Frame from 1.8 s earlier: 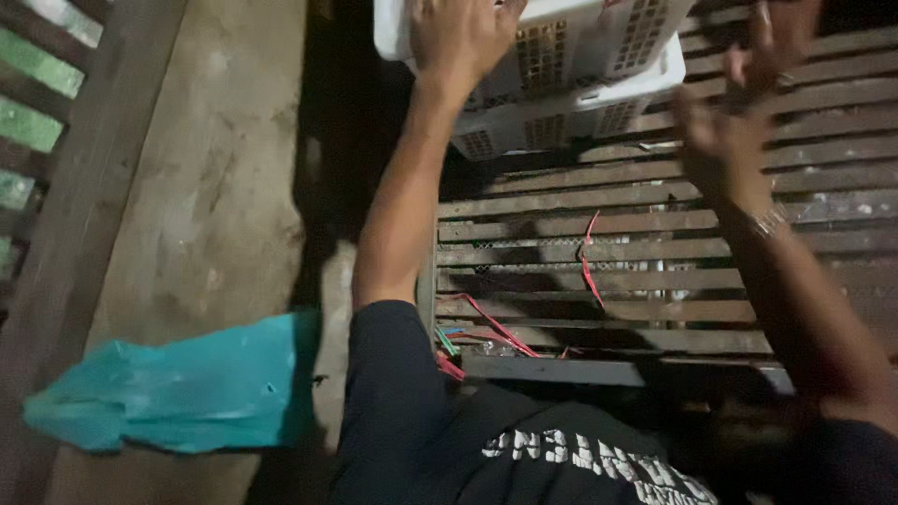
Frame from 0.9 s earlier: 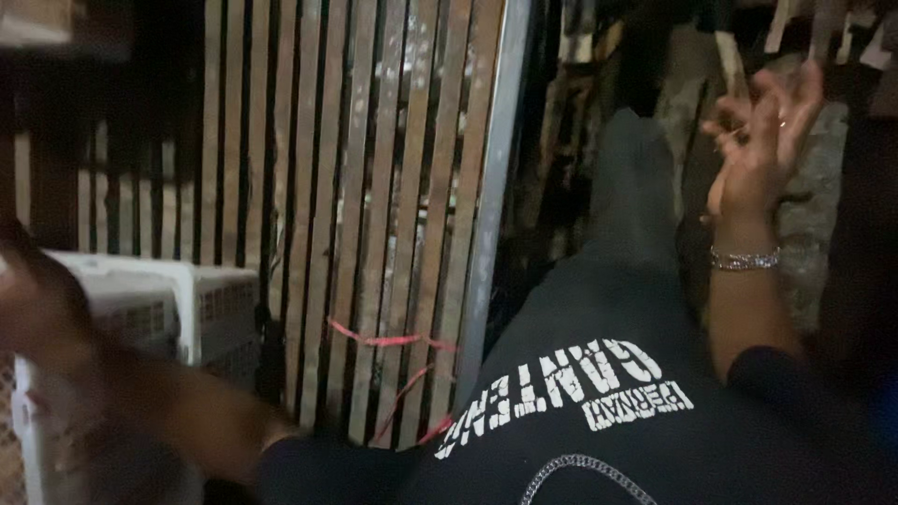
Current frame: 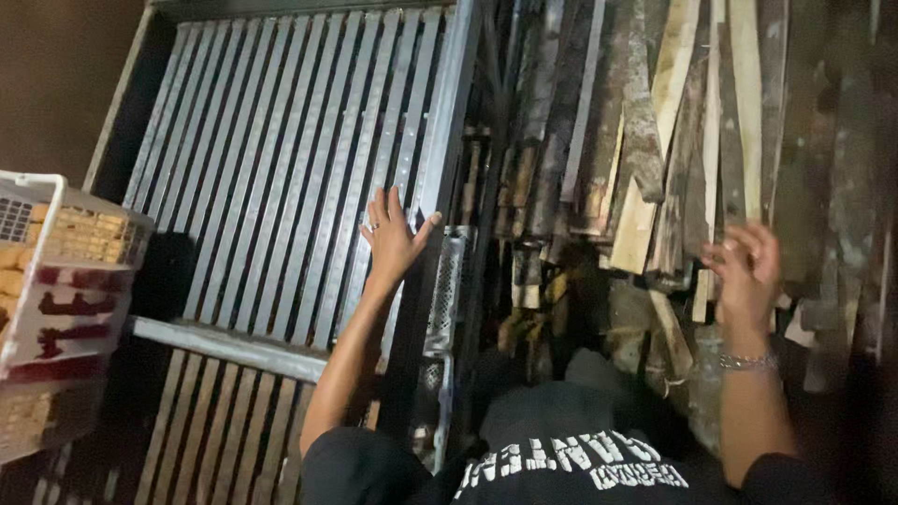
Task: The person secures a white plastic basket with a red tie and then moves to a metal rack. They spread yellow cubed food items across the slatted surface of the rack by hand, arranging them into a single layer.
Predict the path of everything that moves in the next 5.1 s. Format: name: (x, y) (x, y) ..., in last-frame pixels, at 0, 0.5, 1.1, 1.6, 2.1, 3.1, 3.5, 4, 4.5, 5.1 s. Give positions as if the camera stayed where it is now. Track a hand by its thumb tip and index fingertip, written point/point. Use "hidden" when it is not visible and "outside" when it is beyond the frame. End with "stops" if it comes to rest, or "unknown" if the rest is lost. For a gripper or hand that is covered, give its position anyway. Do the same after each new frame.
left hand: (437, 219)/(391, 189) (484, 119)/(446, 83) (509, 116)/(459, 91) outside outside outside/(342, 10) outside outside/(380, 24) outside outside
right hand: (722, 245)/(737, 228) (584, 40)/outside outside outside outside outside outside outside outside outside

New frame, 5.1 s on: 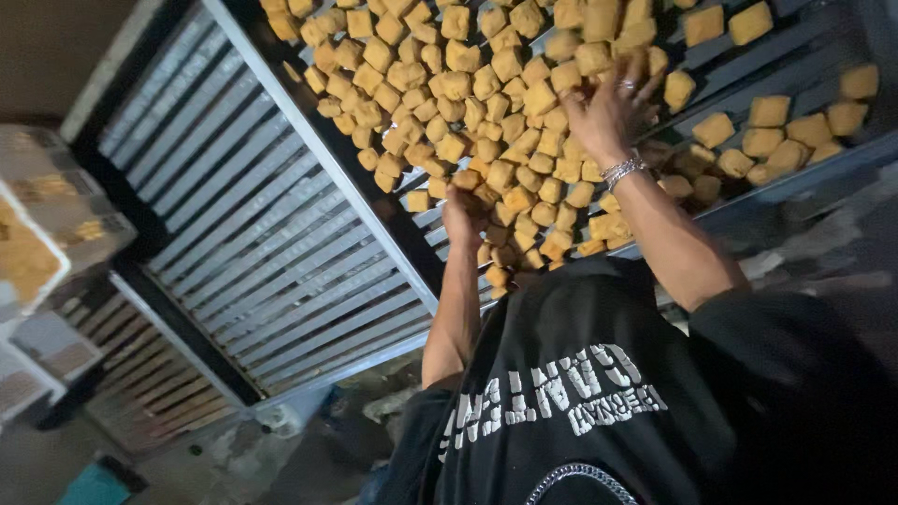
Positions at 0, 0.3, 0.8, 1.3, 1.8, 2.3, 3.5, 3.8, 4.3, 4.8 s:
handful of yellow tofu cubes: hidden hidden (572, 187) (549, 157) (529, 163) (494, 152) (224, 308) stops
handful of yellow tofu cubes: hidden hidden hidden hidden hidden hidden hidden (508, 135) (503, 125) (482, 149)
left hand: (446, 168)/(465, 166) (448, 178)/(474, 174) (453, 167)/(485, 157) (466, 159)/(496, 147) (467, 156)/(480, 142) (467, 159)/(440, 138) (402, 135)/(360, 152) (454, 154)/(412, 148) (400, 135)/(395, 142) (412, 138)/(433, 131)
right hand: (568, 92)/(622, 49) (716, 13)/outside (664, 62)/(679, 61) (583, 94)/(580, 103) (513, 122)/(528, 104) (486, 133)/(480, 130) unknown

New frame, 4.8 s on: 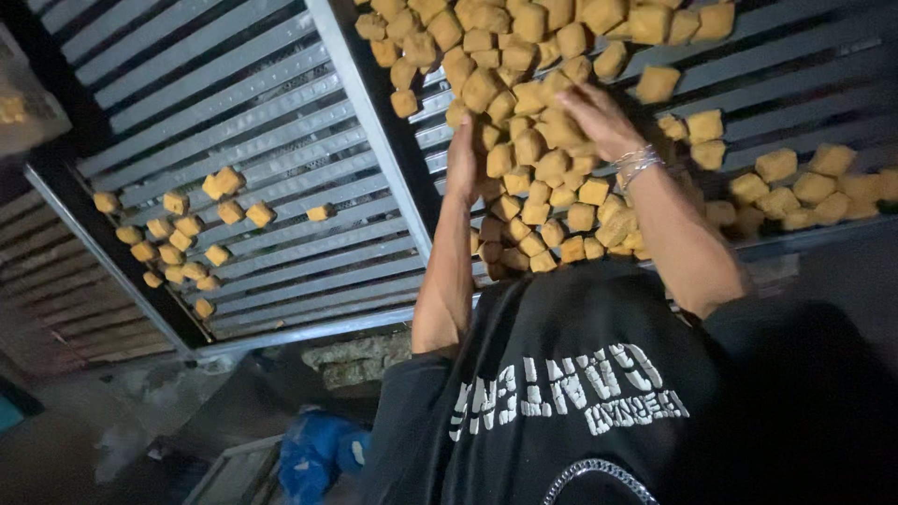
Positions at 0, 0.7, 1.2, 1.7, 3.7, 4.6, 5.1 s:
handful of yellow tofu cubes: (522, 129) (296, 115) (251, 160) stops
handful of yellow tofu cubes: hidden hidden hidden hidden (582, 150) (540, 167) (448, 170)
left hand: (462, 101)/(478, 96) (268, 201)/(248, 188) (433, 115)/(422, 116) (459, 94)/(466, 101) (483, 181)/(442, 170) (481, 137)/(498, 124) (380, 171)/(405, 146)
right hand: (561, 95)/(567, 84) (367, 152)/(361, 80) unknown

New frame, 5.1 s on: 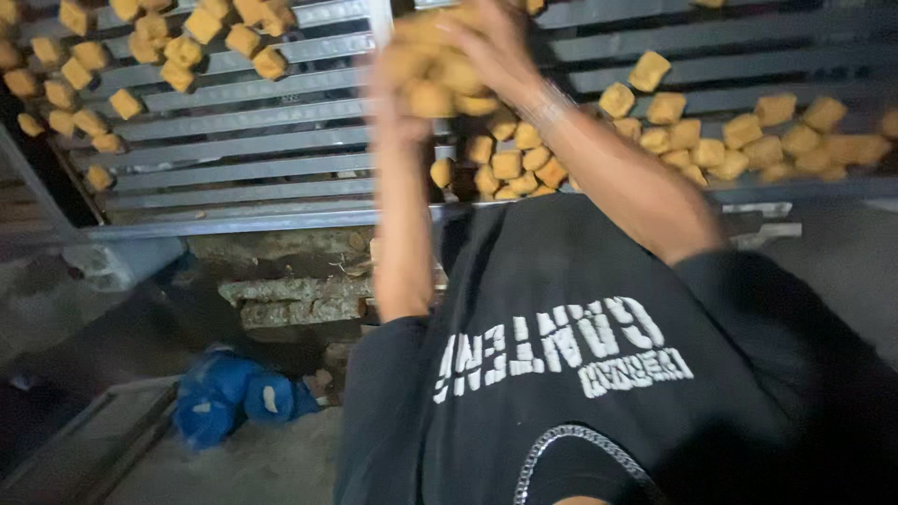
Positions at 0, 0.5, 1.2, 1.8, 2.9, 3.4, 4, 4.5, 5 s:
handful of yellow tofu cubes: (438, 67) outside outside outside hidden hidden hidden hidden hidden
handful of yellow tofu cubes: hidden (614, 139) (614, 139) (598, 115) (563, 56) (547, 57) hidden hidden hidden
handful of yellow tofu cubes: hidden hidden hidden hidden hidden hidden (624, 122) (618, 112) (615, 102)
left hand: (361, 39)/(394, 22) (469, 134)/(427, 114) (475, 144)/(424, 133) (560, 125)/(534, 91) (508, 43)/(503, 38) (525, 20)/(513, 9) (585, 144)/(540, 82) (608, 163)/(589, 72) (618, 157)/(605, 63)

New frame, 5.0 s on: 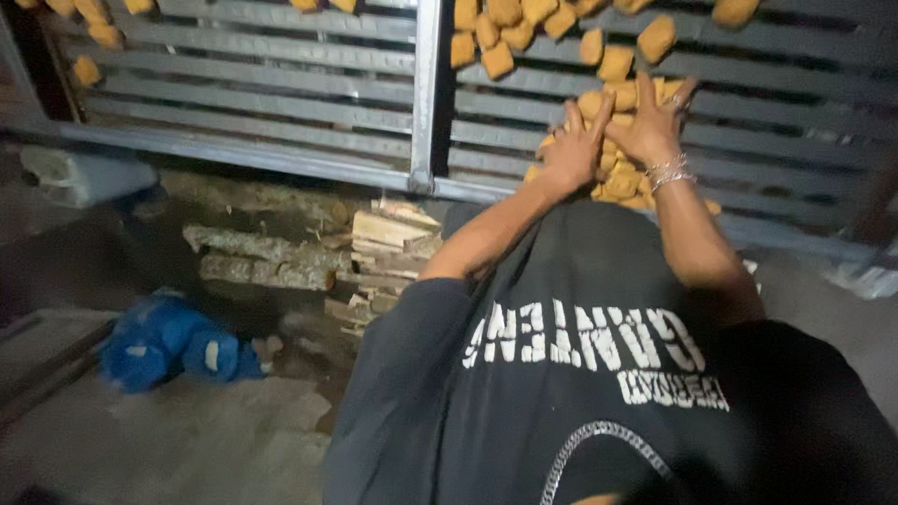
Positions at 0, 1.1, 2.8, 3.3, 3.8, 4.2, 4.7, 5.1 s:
handful of yellow tofu cubes: hidden hidden (591, 13) (584, 38) (601, 38) (604, 29) outside outside
left hand: (607, 178)/(614, 88) (532, 156)/(492, 174) (494, 110)/(474, 119) (530, 82)/(559, 79) (555, 57)/(582, 53) (569, 26)/(599, 36) (564, 15)/(600, 5) (314, 69)/(326, 33)
right hand: (600, 123)/(644, 69) (722, 174)/(755, 190) outside unknown

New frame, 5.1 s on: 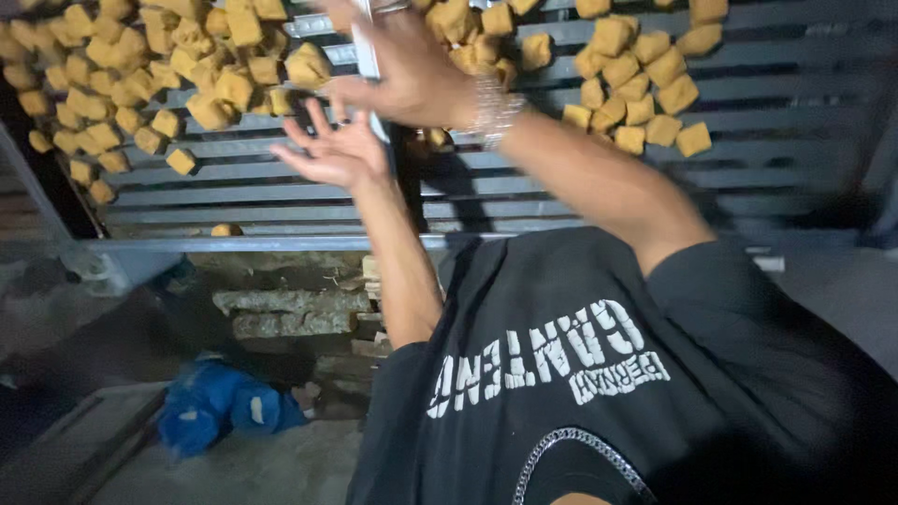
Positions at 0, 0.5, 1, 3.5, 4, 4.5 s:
handful of yellow tofu cubes: (631, 84) (631, 84) (615, 104) hidden hidden hidden
handful of yellow tofu cubes: hidden hidden hidden (473, 62) (478, 52) (463, 20)
left hand: (282, 156)/(289, 120) (586, 197)/(583, 121) (579, 138)/(525, 122) (440, 73)/(479, 58) (443, 65)/(480, 48) (449, 38)/(440, 38)
right hand: (355, 99)/(340, 10) (648, 118)/(726, 76) (631, 99)/(693, 59) (426, 44)/(432, 3) (434, 46)/outside (454, 16)/outside

